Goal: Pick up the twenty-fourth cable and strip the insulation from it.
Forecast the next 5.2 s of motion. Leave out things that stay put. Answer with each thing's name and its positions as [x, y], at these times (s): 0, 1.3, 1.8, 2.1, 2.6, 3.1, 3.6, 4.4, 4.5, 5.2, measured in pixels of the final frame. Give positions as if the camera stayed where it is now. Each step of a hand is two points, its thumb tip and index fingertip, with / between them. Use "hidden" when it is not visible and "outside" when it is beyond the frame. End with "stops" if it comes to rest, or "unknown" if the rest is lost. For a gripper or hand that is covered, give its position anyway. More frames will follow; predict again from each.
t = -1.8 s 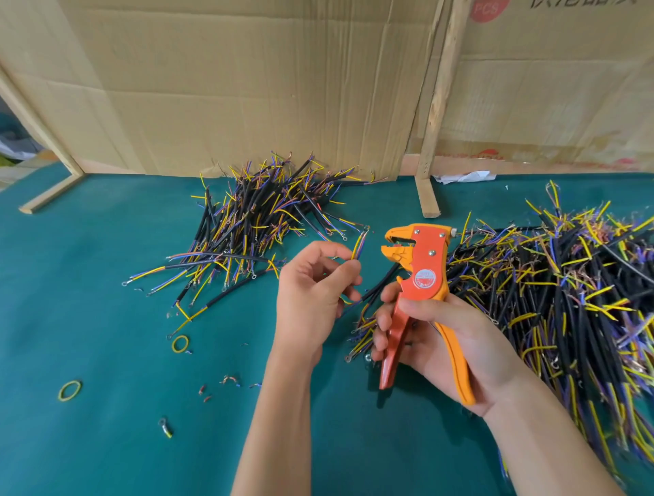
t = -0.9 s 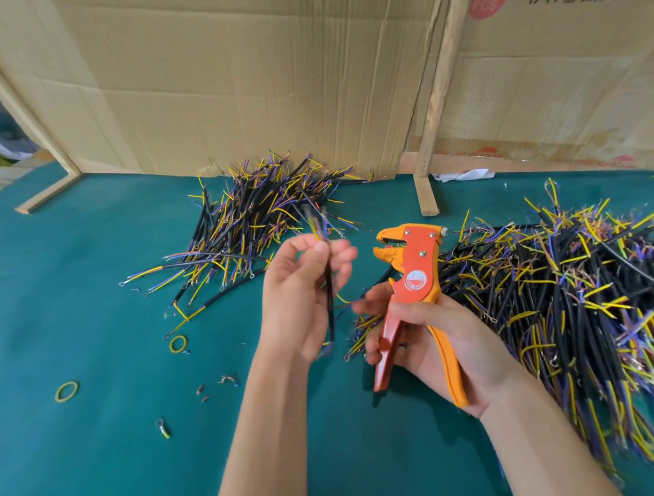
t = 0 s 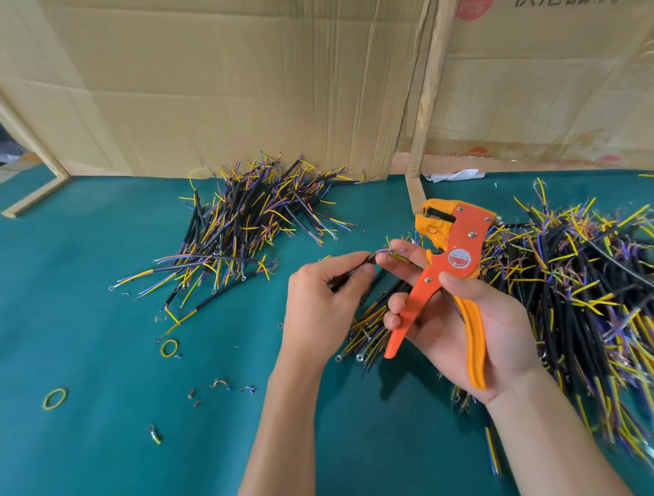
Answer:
orange wire stripper: [453, 271] [433, 281] [418, 290] [419, 294] [426, 288] [426, 293] [425, 296] [425, 297] [426, 295] [434, 289]
black cable with colored wires: [339, 280] [342, 283] [329, 271] [332, 276] [327, 274] [326, 276] [326, 278] [326, 278] [326, 276] [325, 259]
left hand: [366, 266]/[379, 260] [368, 276]/[380, 266] [351, 258]/[354, 248] [355, 263]/[362, 254] [349, 261]/[356, 254] [347, 259]/[360, 253] [345, 261]/[358, 252] [345, 262]/[358, 254] [346, 261]/[359, 252] [326, 261]/[336, 248]
right hand: [438, 278]/[385, 250] [404, 292]/[380, 271] [388, 313]/[362, 294] [382, 324]/[372, 309] [392, 287]/[385, 305] [396, 315]/[374, 304] [387, 303]/[387, 314] [390, 295]/[398, 320] [388, 291]/[401, 319] [404, 309]/[388, 298]

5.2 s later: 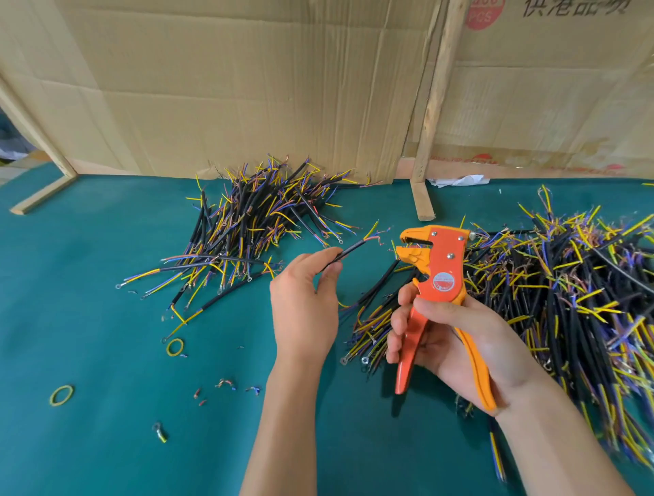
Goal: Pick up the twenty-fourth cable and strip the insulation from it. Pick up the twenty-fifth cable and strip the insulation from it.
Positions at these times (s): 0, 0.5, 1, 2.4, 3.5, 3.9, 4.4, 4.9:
orange wire stripper: [441, 294] [441, 299] [444, 295] [455, 286] [413, 301] [409, 305] [422, 297] [427, 298]
black cable with colored wires: [221, 297] [221, 297] [221, 297] [292, 290] [316, 278] [324, 281] [332, 279] [328, 283]
left hand: [332, 263]/[342, 251] [334, 267]/[351, 247] [336, 270]/[349, 257] [306, 272]/[312, 278] [332, 265]/[338, 260] [345, 265]/[353, 261] [356, 267]/[362, 262] [342, 262]/[358, 257]
right hand: [412, 312]/[395, 302] [411, 321]/[395, 314] [401, 290]/[419, 317] [422, 293]/[412, 287] [389, 306]/[362, 285] [374, 324]/[357, 299] [377, 297]/[367, 299] [398, 310]/[378, 299]

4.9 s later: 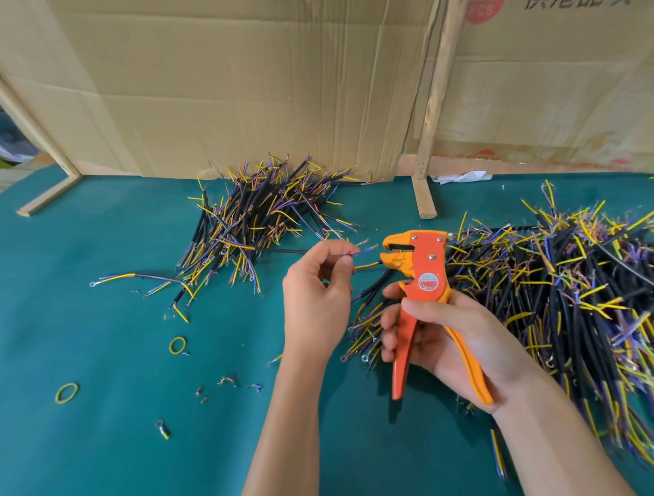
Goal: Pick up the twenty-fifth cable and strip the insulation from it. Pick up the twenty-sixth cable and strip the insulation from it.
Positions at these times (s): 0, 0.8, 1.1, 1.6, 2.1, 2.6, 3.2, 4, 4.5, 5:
orange wire stripper: [426, 295] [446, 287] [496, 277] [465, 280] [440, 286] [445, 284] [441, 283] [443, 282] [444, 281] [413, 297]
black cable with colored wires: [326, 280] [356, 272] hidden hidden hidden hidden hidden hidden hidden hidden
black cable with colored wires: hidden hidden hidden [262, 244] [374, 278] [385, 275] [355, 271] [338, 263] [329, 279] [334, 285]
black cable with ring terminal: [285, 251] [285, 251] [285, 251] [285, 251] [285, 251] [285, 251] [285, 251] [255, 271] [194, 315] [194, 315]
left hand: [342, 259]/[358, 254] [354, 270]/[359, 252] [273, 278]/[275, 262] [306, 272]/[308, 264] [370, 281]/[384, 276] [379, 285]/[388, 259] [369, 269]/[369, 252] [357, 244]/[356, 265] [347, 255]/[352, 259] [325, 250]/[324, 233]
right hand: [397, 307]/[378, 296] [411, 277]/[407, 291] [462, 267]/[448, 259] [431, 283]/[415, 269] [414, 302]/[382, 290] [421, 299]/[388, 277] [416, 298]/[380, 280] [434, 289]/[373, 274] [426, 288]/[384, 269] [385, 314]/[358, 295]

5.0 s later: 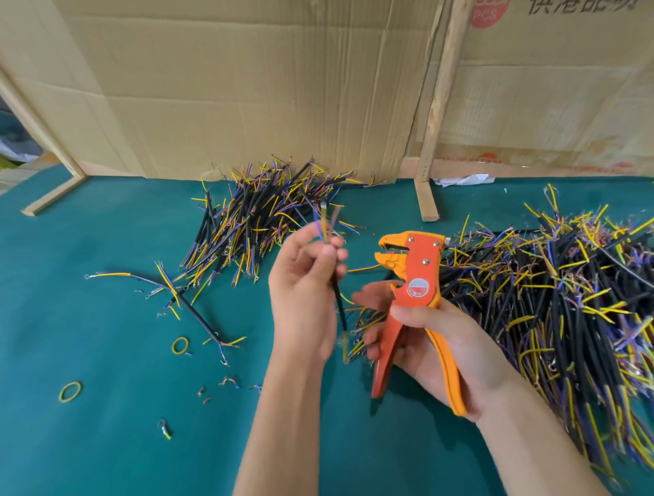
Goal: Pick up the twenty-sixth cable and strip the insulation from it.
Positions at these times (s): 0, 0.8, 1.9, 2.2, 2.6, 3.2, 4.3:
orange wire stripper: [416, 300] [455, 285] [437, 290] [430, 291] [428, 291] [420, 297] [410, 291]
black cable with colored wires: [336, 286] [347, 289] [335, 283] [338, 287] [340, 289] [333, 284] [311, 271]
left hand: [328, 252]/[327, 235] [370, 279]/[386, 274] [368, 273]/[370, 256] [367, 276]/[372, 261] [372, 283]/[370, 266] [361, 272]/[357, 260] [325, 247]/[330, 234]
right hand: [388, 316]/[361, 297] [432, 288]/[391, 273] [417, 281]/[385, 272] [404, 287]/[377, 266] [402, 288]/[377, 263] [389, 304]/[367, 273] [391, 284]/[365, 270]

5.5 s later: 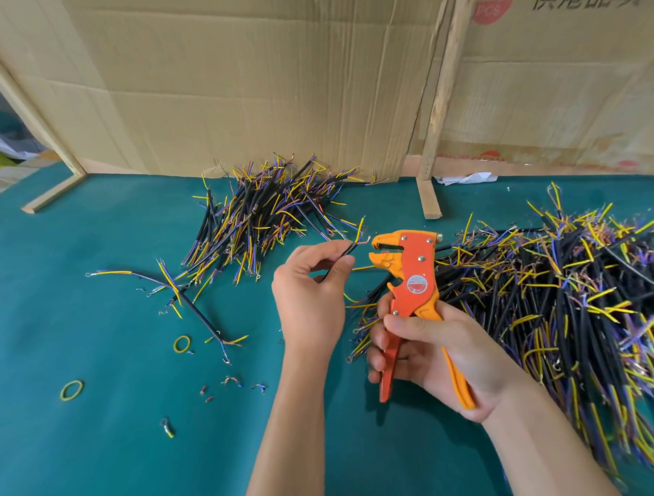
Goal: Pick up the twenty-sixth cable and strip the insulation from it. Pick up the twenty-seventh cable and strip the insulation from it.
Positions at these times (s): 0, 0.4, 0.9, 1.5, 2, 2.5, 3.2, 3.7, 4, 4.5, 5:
orange wire stripper: [415, 297] [423, 291] [467, 280] [448, 281] [448, 280] [429, 288] [427, 289] [459, 277] [453, 278] [442, 282] [416, 300]
black cable with colored wires: hidden hidden [253, 253] [275, 233] [364, 260] [355, 277] [321, 303] [348, 300] [341, 290] [331, 283] [329, 280]
left hand: [347, 260]/[350, 244] [354, 263]/[361, 247] [284, 282]/[261, 266] [322, 270]/[305, 250] [350, 294]/[377, 293] [362, 303]/[366, 342] [335, 261]/[335, 243] [375, 286]/[382, 278] [372, 269]/[374, 263] [360, 265]/[366, 259] [357, 259]/[364, 257]
right hand: [382, 330]/[376, 319] [373, 308]/[399, 318] [427, 277]/[424, 275] [410, 293]/[401, 280] [427, 288]/[383, 268] [413, 316]/[361, 287] [409, 315]/[365, 289] [440, 292]/[391, 263] [430, 295]/[390, 264] [417, 297]/[382, 270] [384, 334]/[361, 317]

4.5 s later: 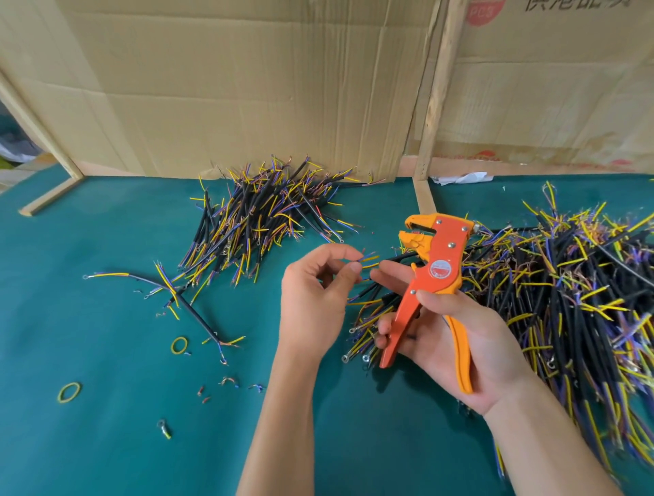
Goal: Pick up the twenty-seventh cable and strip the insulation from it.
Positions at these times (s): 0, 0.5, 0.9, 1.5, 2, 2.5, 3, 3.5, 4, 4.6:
orange wire stripper: [436, 281] [411, 300] [413, 301] [417, 299] [419, 299] [420, 300] [427, 290] [397, 302] [406, 299] [431, 286]
black cable with colored wires: [327, 283] [326, 280] [329, 280] [330, 283] [334, 281] [333, 282] [326, 280] [316, 277] [324, 278] [382, 266]
left hand: [356, 265]/[362, 259] [353, 259]/[359, 257] [356, 262]/[364, 258] [360, 261]/[358, 255] [364, 267]/[362, 258] [364, 268]/[362, 258] [352, 262]/[354, 249] [343, 257]/[346, 250] [354, 261]/[358, 254] [377, 277]/[378, 238]
right hand: [412, 297]/[378, 270] [379, 334]/[356, 317] [372, 321]/[381, 327] [377, 317]/[387, 325] [384, 324]/[389, 327] [381, 314]/[397, 332] [388, 304]/[392, 308] [367, 329]/[360, 320] [364, 304]/[380, 326] [401, 299]/[391, 292]

